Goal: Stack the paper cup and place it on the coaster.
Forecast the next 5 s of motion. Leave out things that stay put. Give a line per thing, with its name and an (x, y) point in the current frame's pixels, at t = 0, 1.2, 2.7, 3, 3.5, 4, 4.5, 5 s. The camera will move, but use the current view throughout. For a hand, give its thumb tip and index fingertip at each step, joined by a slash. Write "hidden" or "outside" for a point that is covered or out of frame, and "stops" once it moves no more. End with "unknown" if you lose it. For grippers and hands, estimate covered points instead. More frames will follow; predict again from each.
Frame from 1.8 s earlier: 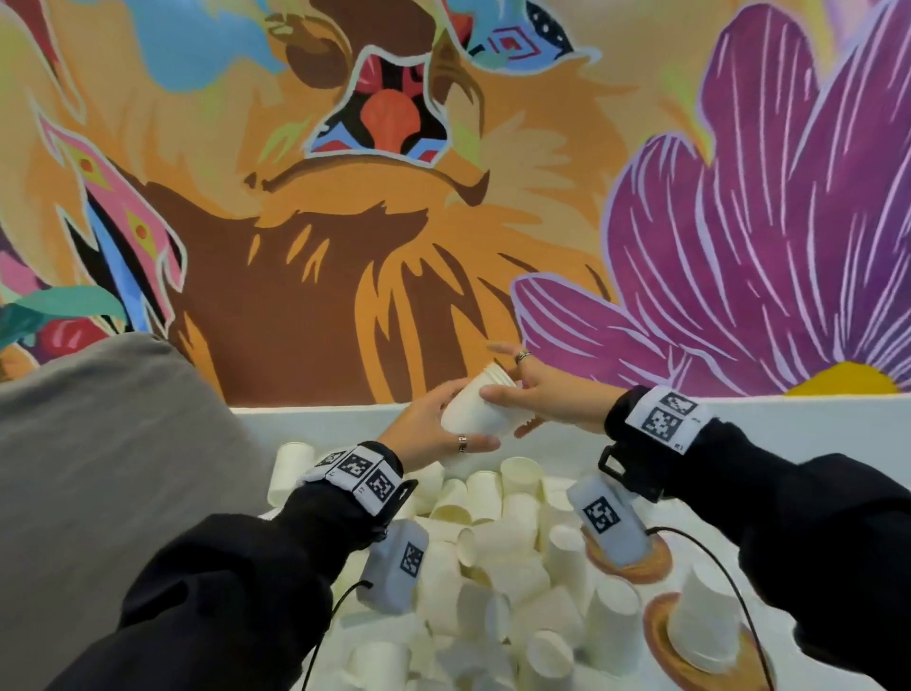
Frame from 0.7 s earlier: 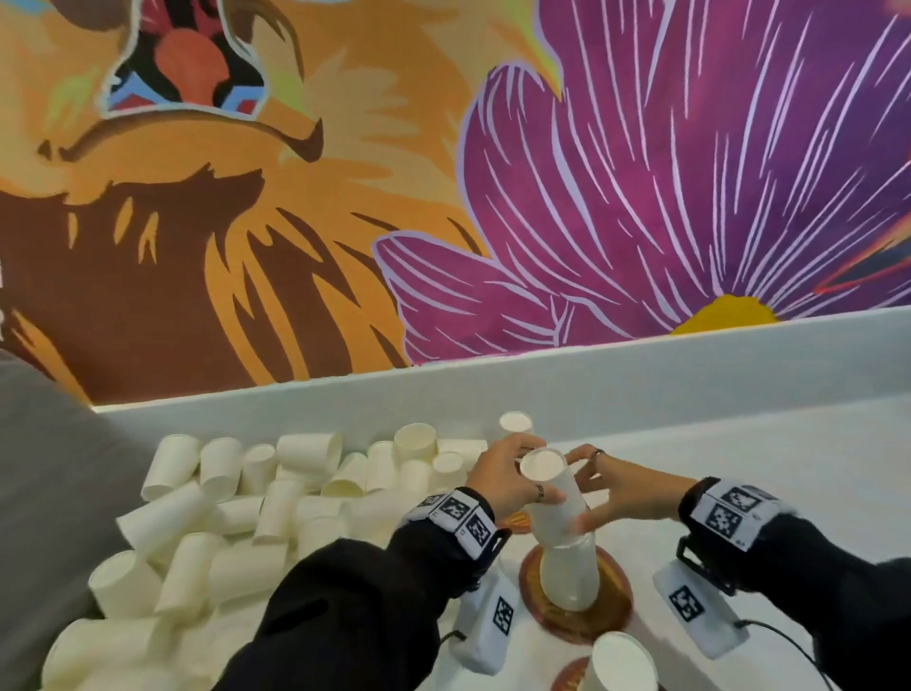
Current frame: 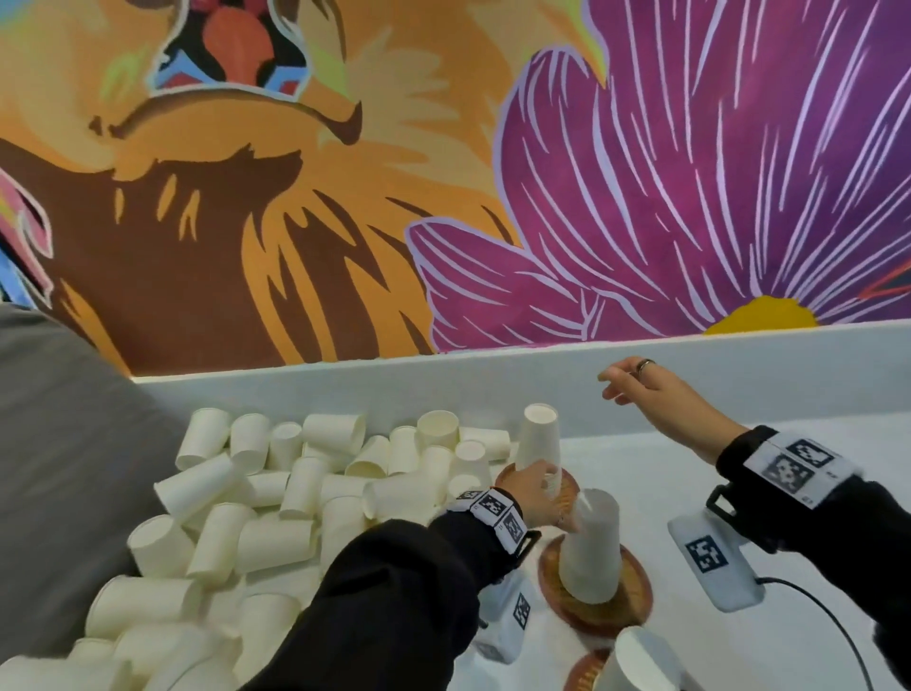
stack of white paper cups: hidden (190, 484) (177, 432) (146, 426) (106, 424) (108, 410) (121, 400) (134, 398)
white paper cup: hidden hidden hidden (171, 544) (136, 549) (151, 482) (193, 378) hidden
left hand: (580, 526)/(554, 470) (158, 474)/(156, 462) (157, 420)/(168, 397) (122, 411)/(128, 384) (65, 409)/(78, 385) (62, 399)/(80, 374) (73, 388)/(91, 364) (105, 376)/(105, 352)
right hand: (606, 368)/(598, 377) (251, 516)/(256, 494) (207, 461)/(218, 397) (169, 451)/(209, 414) (129, 555)/(153, 512) (170, 466)/(188, 433) (242, 357)/(252, 351) (204, 387)/(212, 402)

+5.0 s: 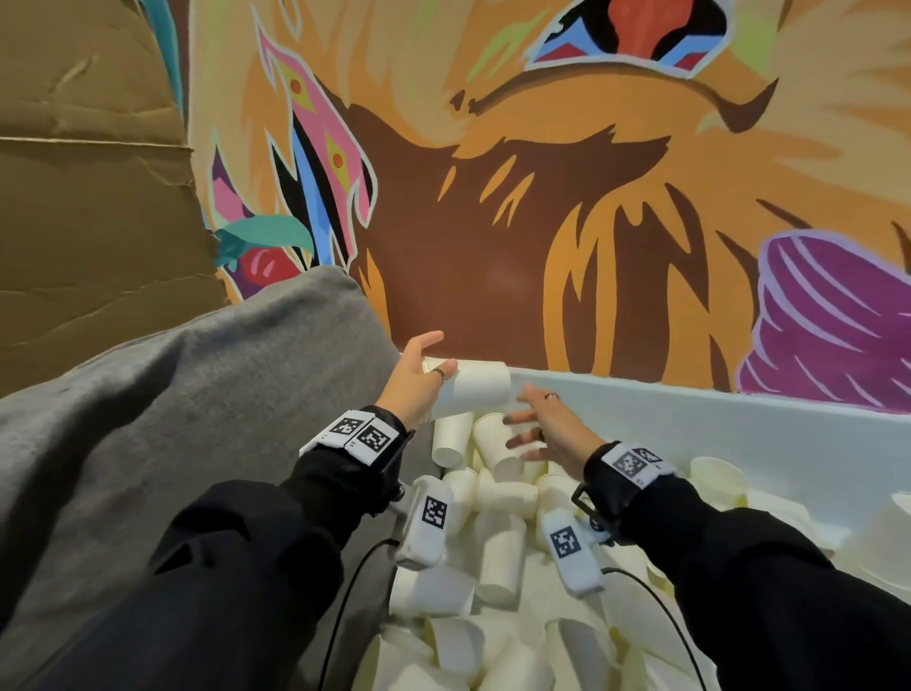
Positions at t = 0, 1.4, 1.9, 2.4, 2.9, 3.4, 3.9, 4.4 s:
stack of white paper cups: (467, 386) (502, 377) (611, 398) (748, 426) outside outside outside outside
white paper cup: hidden (586, 414) (632, 403) hidden hidden hidden hidden hidden
left hand: (451, 359)/(442, 332) (482, 346)/(486, 321) (631, 379)/(607, 335) (714, 385)/(701, 343) outside outside outside outside
right hand: (521, 387)/(514, 402) (539, 410)/(569, 360) (607, 432)/(623, 351) (782, 437)/(784, 357) outside outside outside outside

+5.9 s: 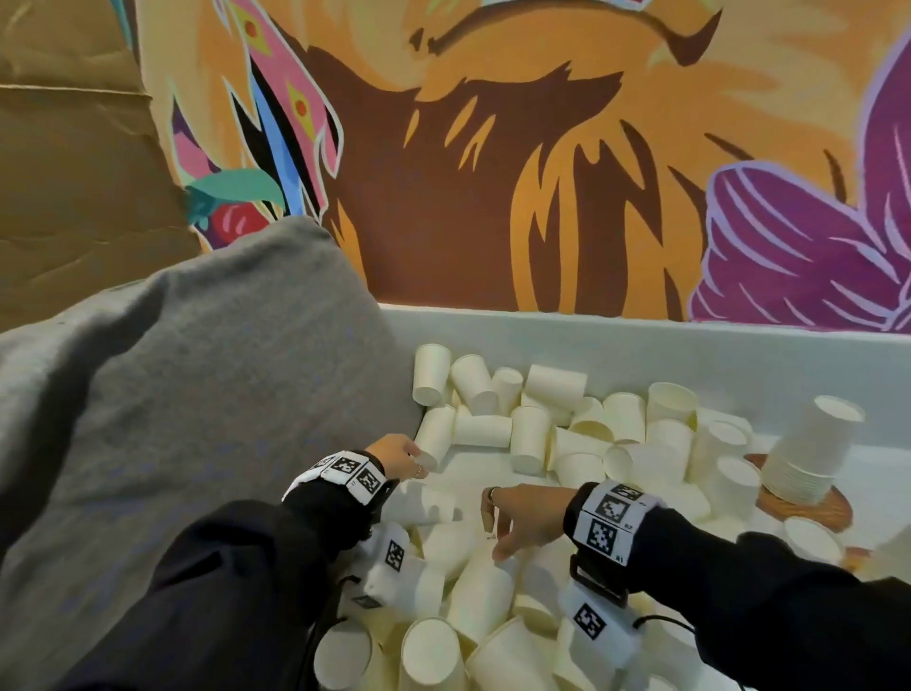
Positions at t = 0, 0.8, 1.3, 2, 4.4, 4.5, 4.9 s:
stack of white paper cups: (481, 596) (504, 488) (526, 445) (497, 356) (376, 383) (373, 386) (389, 381)
white paper cup: hidden hidden hidden hidden outside outside (436, 639)
left hand: (425, 469)/(414, 452) (420, 472)/(431, 457) (437, 476)/(452, 458) (451, 336)/(469, 310) (356, 357)/(377, 323) (353, 358)/(372, 324) (376, 354)/(396, 321)
right hand: (489, 558)/(489, 528) (521, 449)/(517, 443) (551, 418)/(546, 415) (547, 343)/(550, 337) outside outside (466, 609)/(415, 591)

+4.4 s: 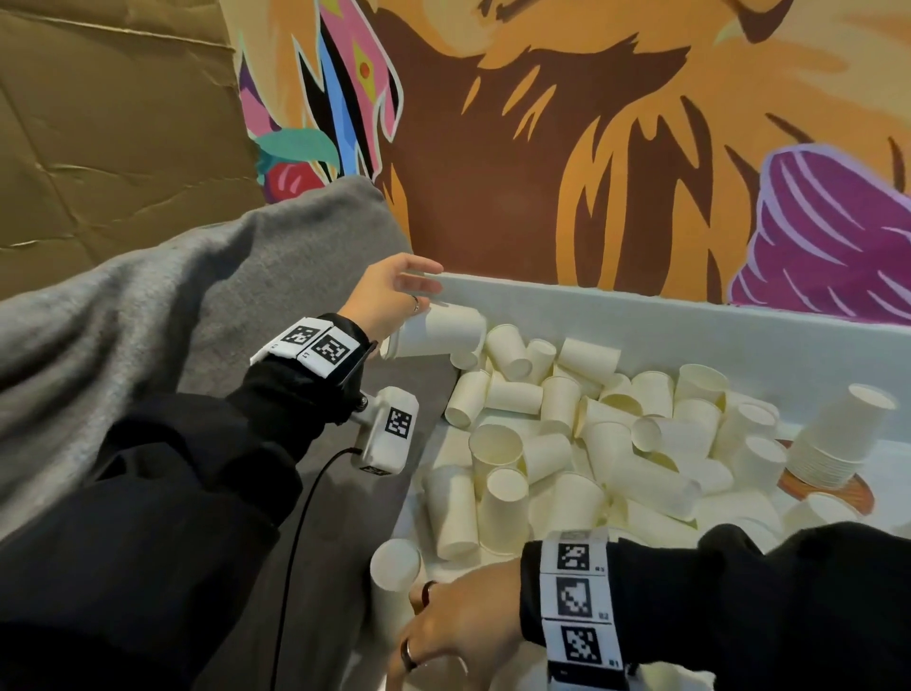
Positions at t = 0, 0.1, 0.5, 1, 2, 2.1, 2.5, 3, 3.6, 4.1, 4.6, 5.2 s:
stack of white paper cups: (434, 332) (432, 335) (446, 331) (467, 338) (471, 335) (471, 331) (493, 313) (540, 335) (526, 356) (528, 364) (529, 353) (519, 330)
white paper cup: (436, 674) (441, 673) (473, 566) (472, 537) stops
white paper cup: hidden hidden hidden (523, 663) (550, 511) (570, 438) (572, 315) hidden hidden hidden hidden hidden
white paper cup: hidden hidden hidden hidden hidden hidden hidden hidden outside outside (595, 690) (607, 373)
left hand: (418, 306)/(440, 276) (415, 307)/(435, 276) (436, 305)/(457, 275) (458, 309)/(478, 281) (456, 307)/(476, 280) (455, 303)/(474, 276) (462, 284)/(487, 248) (539, 313)/(541, 260) (520, 334)/(526, 288) (521, 343)/(527, 298) (523, 330)/(529, 287) (503, 303)/(513, 265)
right hand: outside outside (502, 543)/(455, 525) outside (581, 504)/(530, 462) (597, 439)/(563, 391) (591, 324)/(598, 284) (571, 331)/(576, 308) (639, 662)/(575, 587) outside/(552, 645) (595, 678)/(538, 657) (628, 390)/(623, 337)

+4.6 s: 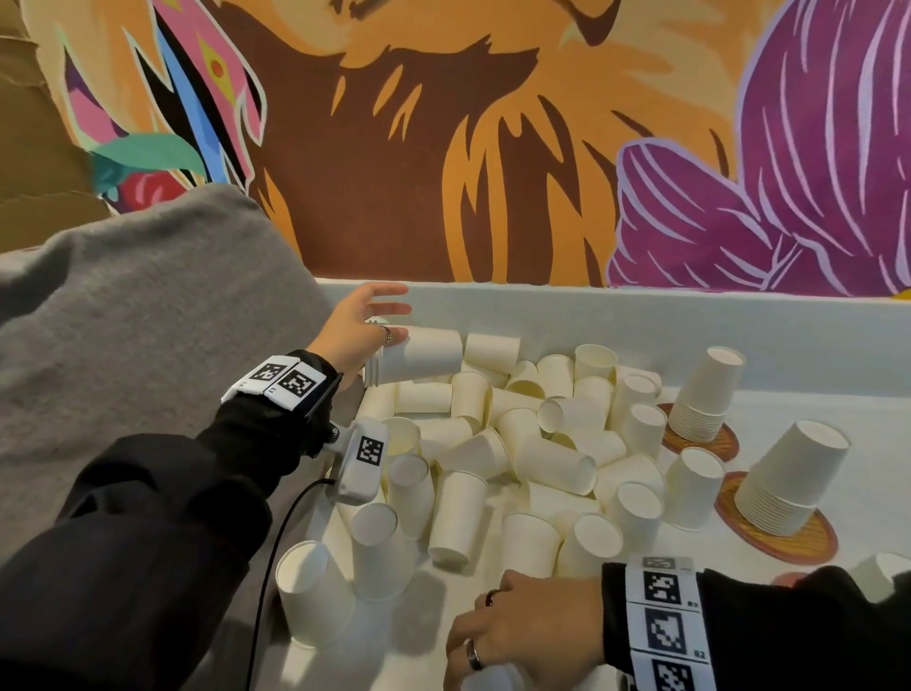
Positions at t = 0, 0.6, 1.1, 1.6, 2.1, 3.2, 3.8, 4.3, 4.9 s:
stack of white paper cups: (416, 355) (402, 333) (406, 320) (477, 343) (492, 348) (519, 333) (504, 328) (498, 324) (519, 331)
white paper cup: (495, 680) (478, 367) (464, 310) hidden hidden hidden hidden hidden hidden
white paper cup: hidden (576, 614) (576, 614) (576, 614) (588, 628) (547, 324) hidden hidden hidden
white paper cup: hidden (590, 550) (590, 550) (590, 550) (590, 550) (590, 550) (590, 559) (619, 509) (569, 322)
left hand: (406, 332)/(407, 288) (382, 307)/(389, 267) (407, 271)/(402, 240) (458, 332)/(455, 267) (470, 339)/(467, 277) (520, 300)/(489, 243) (488, 310)/(473, 251) (476, 306)/(466, 250) (502, 281)/(497, 247)
right hand: (500, 666)/(446, 660) (502, 381)/(494, 329) (491, 315)/(493, 280) (555, 477)/(540, 437) (597, 649)/(532, 581) (567, 330)/(571, 283) (595, 566)/(559, 511) (621, 503)/(578, 455) (609, 310)/(610, 277)

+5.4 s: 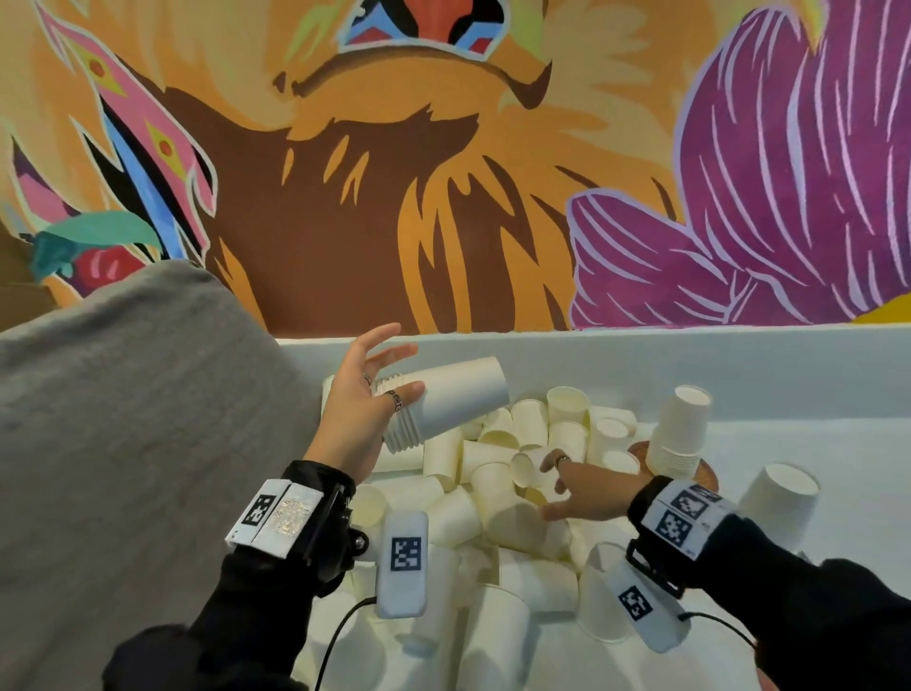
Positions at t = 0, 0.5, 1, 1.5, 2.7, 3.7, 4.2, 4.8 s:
stack of white paper cups: (444, 400) (424, 395) (411, 386) (544, 375) (735, 345) (695, 409) stops
white paper cup: hidden (554, 526) (524, 426) (624, 365) hidden hidden hidden hidden
left hand: (423, 382)/(404, 325) (406, 379)/(385, 325) (394, 372)/(384, 325) (523, 344)/(530, 299) (757, 384)/(713, 342) (667, 386)/(644, 365) (603, 480)/(600, 463) (626, 606)/(628, 539)
right hand: (533, 513)/(543, 469) (526, 547)/(532, 468) (539, 442)/(543, 391) (661, 376)/(656, 315) (751, 336)/(746, 304) (723, 352)/(693, 333) (660, 443)/(640, 434) (663, 518)/(640, 478)

